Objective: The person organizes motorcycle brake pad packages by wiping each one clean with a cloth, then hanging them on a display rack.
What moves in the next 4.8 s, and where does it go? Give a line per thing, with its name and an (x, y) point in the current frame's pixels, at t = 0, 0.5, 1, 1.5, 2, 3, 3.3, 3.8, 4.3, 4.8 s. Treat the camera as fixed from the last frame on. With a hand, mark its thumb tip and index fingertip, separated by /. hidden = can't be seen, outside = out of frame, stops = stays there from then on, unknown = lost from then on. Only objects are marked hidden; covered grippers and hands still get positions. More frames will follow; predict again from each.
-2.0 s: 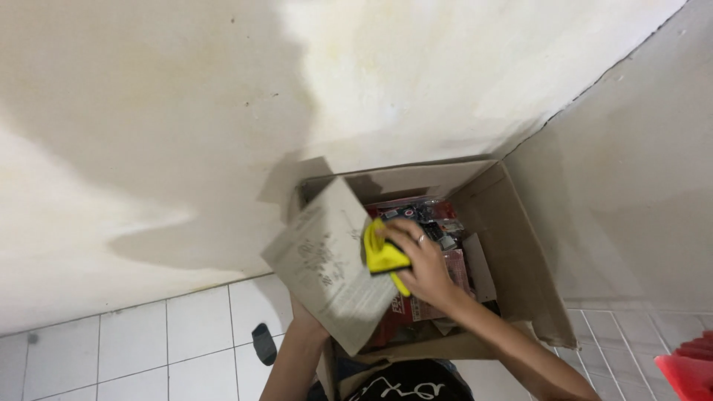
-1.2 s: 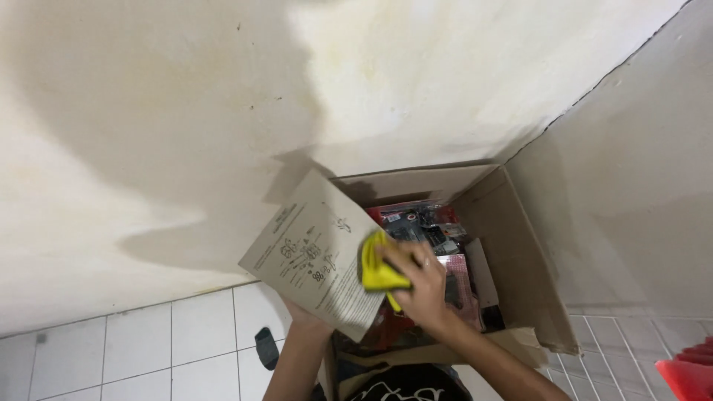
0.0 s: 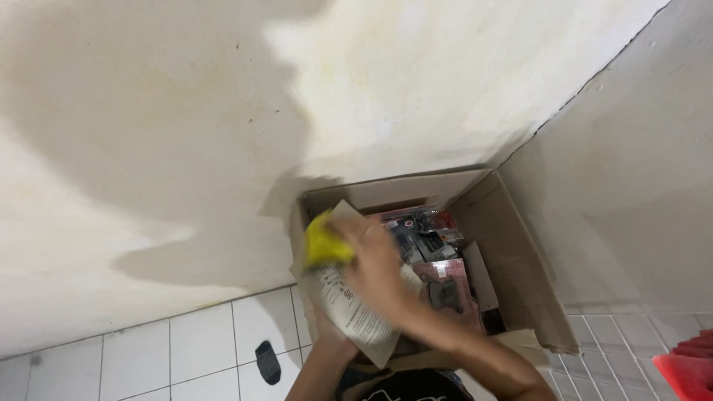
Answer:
red Federal Parts brake pad package: (354, 284) (356, 267) (355, 283) (358, 277) (360, 273) (331, 284) (329, 267) (364, 273) (314, 266) (335, 278)
yellow cloth with black trim: (326, 243) (296, 314) (371, 275) (320, 324) (316, 290) (371, 243) (335, 329) (322, 279) (384, 263) (373, 240)
left hand: (309, 278)/(351, 258) (311, 265)/(347, 247) (315, 274)/(361, 258) (337, 286)/(343, 271) (314, 278)/(354, 267) (272, 307)/(315, 268) (284, 289)/(321, 261) (314, 286)/(342, 262) (254, 283)/(287, 246) (302, 284)/(337, 262)
right hand: (339, 262)/(323, 229) (311, 327)/(290, 293) (386, 279)/(369, 257) (334, 349)/(307, 315) (318, 304)/(308, 286) (372, 259)/(364, 234) (339, 343)/(331, 316) (325, 294)/(318, 271) (383, 280)/(382, 258) (377, 252)/(374, 225)

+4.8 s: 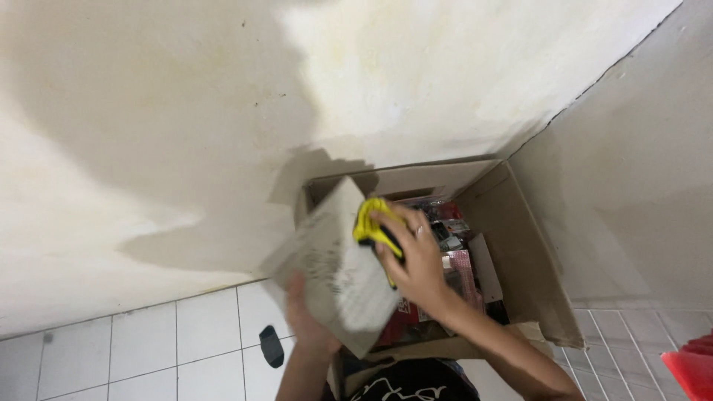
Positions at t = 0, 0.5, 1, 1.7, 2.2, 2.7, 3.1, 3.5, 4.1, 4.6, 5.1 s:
red Federal Parts brake pad package: (338, 267) (337, 237) (345, 241) (356, 270) (367, 260) (370, 275) (370, 270) (358, 249) (365, 246) (365, 248) (363, 257)
yellow cloth with black trim: (377, 229) (416, 283) (366, 324) (370, 269) (337, 269) (335, 233) (330, 239) (338, 276) (366, 290) (391, 326) (421, 311)
left hand: (303, 272)/(340, 251) (288, 250)/(290, 229) (322, 263)/(340, 252) (325, 266)/(341, 263) (360, 283)/(352, 267) (370, 295)/(367, 277) (367, 289)/(365, 273) (322, 274)/(339, 258) (338, 261)/(354, 255) (339, 264)/(346, 251) (334, 266)/(340, 251)
right hand: (380, 242)/(378, 214) (398, 290)/(411, 264) (367, 333)/(357, 314) (375, 275)/(366, 250) (341, 257)/(344, 232) (333, 245)/(336, 226) (329, 245)/(332, 226) (334, 292)/(333, 264) (361, 307)/(356, 284) (401, 336)/(383, 311) (424, 313)/(414, 301)

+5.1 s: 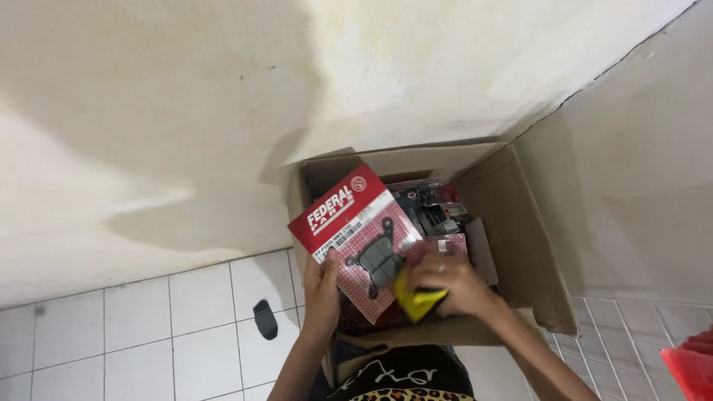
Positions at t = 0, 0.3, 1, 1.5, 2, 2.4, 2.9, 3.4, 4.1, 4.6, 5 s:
red Federal Parts brake pad package: (359, 242) (376, 259) (377, 268) (382, 275) (372, 258) (379, 271) (382, 277) (386, 283) (379, 278) (386, 271) (385, 268)
yellow cloth with black trim: (417, 296) (427, 265) (436, 281) (436, 239) (417, 261) (402, 241) (372, 252) (403, 236) (384, 242) (384, 255) (388, 273)
left hand: (329, 252)/(335, 235) (344, 254)/(351, 246) (346, 258)/(347, 244) (351, 256)/(350, 234) (338, 246)/(327, 221) (357, 259)/(365, 239) (351, 261)/(370, 261) (355, 259)/(372, 258) (339, 261)/(362, 241) (336, 273)/(353, 241) (362, 270)/(359, 233)
right hand: (420, 298)/(410, 287) (430, 278)/(421, 252) (433, 295)/(417, 266) (434, 254)/(426, 224) (422, 270)/(415, 235) (407, 251)/(412, 224) (378, 274)/(374, 247) (446, 200)/(451, 192) (366, 288)/(360, 271) (416, 247)/(431, 209) (403, 282)/(418, 278)

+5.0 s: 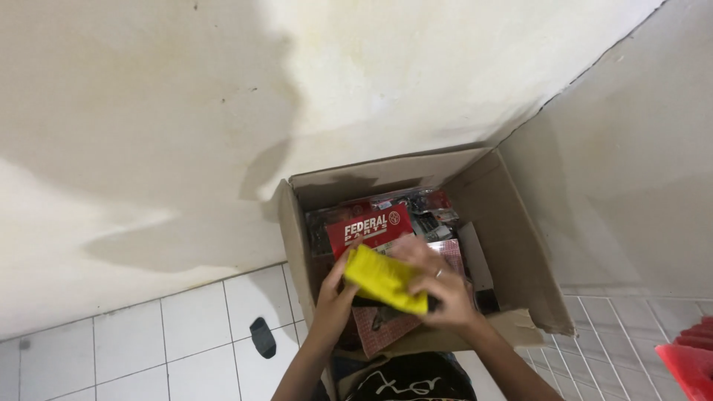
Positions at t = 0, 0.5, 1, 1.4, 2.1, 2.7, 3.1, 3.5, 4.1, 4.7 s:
red Federal Parts brake pad package: (382, 276) (379, 290) (378, 286) (374, 271) (379, 246) (386, 249) (377, 252) (374, 253) (364, 247) (358, 246)
yellow cloth with black trim: (385, 281) (377, 291) (410, 263) (364, 256) (363, 267) (339, 269) (354, 225) (383, 214) (384, 230) (391, 233)
left hand: (359, 279)/(355, 242) (352, 270)/(362, 243) (353, 264)/(337, 231) (353, 268)/(345, 243) (362, 281)/(352, 251) (368, 275)/(361, 256) (366, 275)/(363, 260) (360, 272)/(354, 256) (342, 263)/(342, 250) (337, 257)/(339, 246)
right hand: (401, 289)/(415, 285) (399, 313)/(400, 304) (412, 287)/(409, 264) (365, 294)/(345, 274) (368, 282)/(352, 275) (360, 276)/(341, 267) (360, 256)/(346, 252) (374, 244)/(362, 222) (394, 247)/(374, 237) (384, 251)/(385, 215)

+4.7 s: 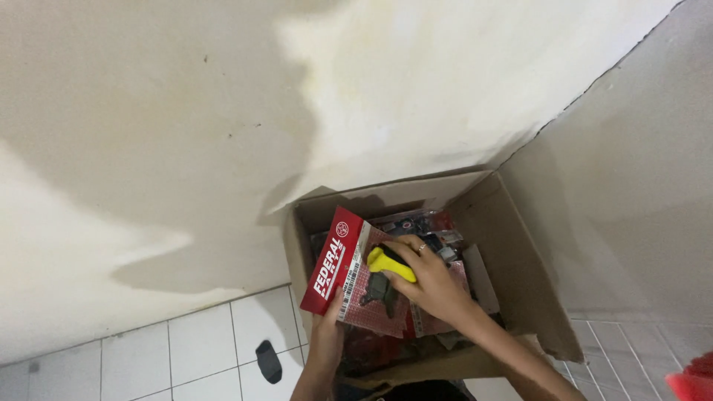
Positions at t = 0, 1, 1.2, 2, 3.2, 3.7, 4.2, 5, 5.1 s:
red Federal Parts brake pad package: (359, 275) (349, 280) (352, 284) (375, 274) (359, 281) (368, 286) (354, 276) (351, 274) (359, 278)
yellow cloth with black trim: (390, 263) (415, 294) (428, 309) (485, 340) (421, 321) (421, 307) (411, 344) (425, 326) (424, 321)
left hand: (337, 287)/(340, 275) (309, 288)/(328, 277) (306, 286)/(329, 279) (376, 306)/(363, 282) (365, 310)/(359, 291) (372, 316)/(368, 297) (362, 306)/(353, 286) (355, 299)/(346, 281) (358, 300)/(353, 284)
right hand: (384, 281)/(384, 245) (403, 292)/(407, 264) (423, 291)/(424, 279) (480, 321)/(495, 304) (408, 297)/(423, 274) (411, 305)/(416, 281) (406, 332)/(411, 311) (408, 320)/(418, 297) (410, 310)/(421, 292)

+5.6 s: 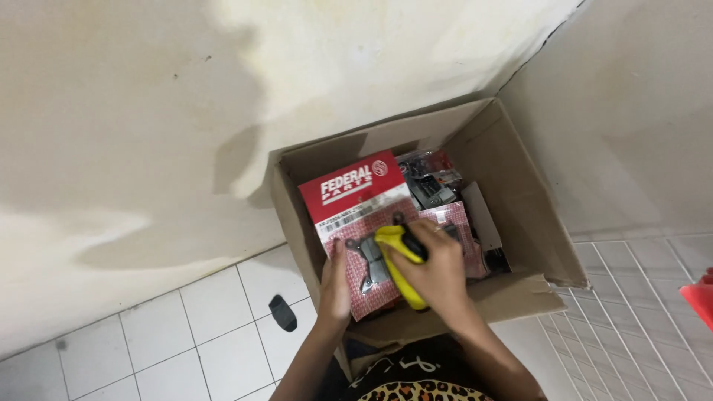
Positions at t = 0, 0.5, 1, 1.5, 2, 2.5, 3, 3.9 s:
red Federal Parts brake pad package: (364, 232) (367, 216) (358, 213) (340, 212) (346, 214) (379, 220) (397, 237) (395, 241)
yellow cloth with black trim: (401, 261) (378, 277) (380, 275) (408, 273) (416, 262) (350, 279) (397, 229) (377, 272)
left hand: (335, 244)/(344, 235) (332, 249)/(350, 230) (333, 249)/(351, 229) (312, 245)/(334, 222) (315, 244)/(336, 221) (302, 247)/(345, 217) (374, 260)/(353, 218) (381, 273)/(368, 236)
right hand: (388, 246)/(397, 231) (369, 276)/(376, 257) (369, 271)/(377, 249) (397, 277)/(399, 256) (416, 262)/(419, 240) (352, 285)/(348, 263) (389, 223)/(393, 201) (372, 258)/(362, 250)

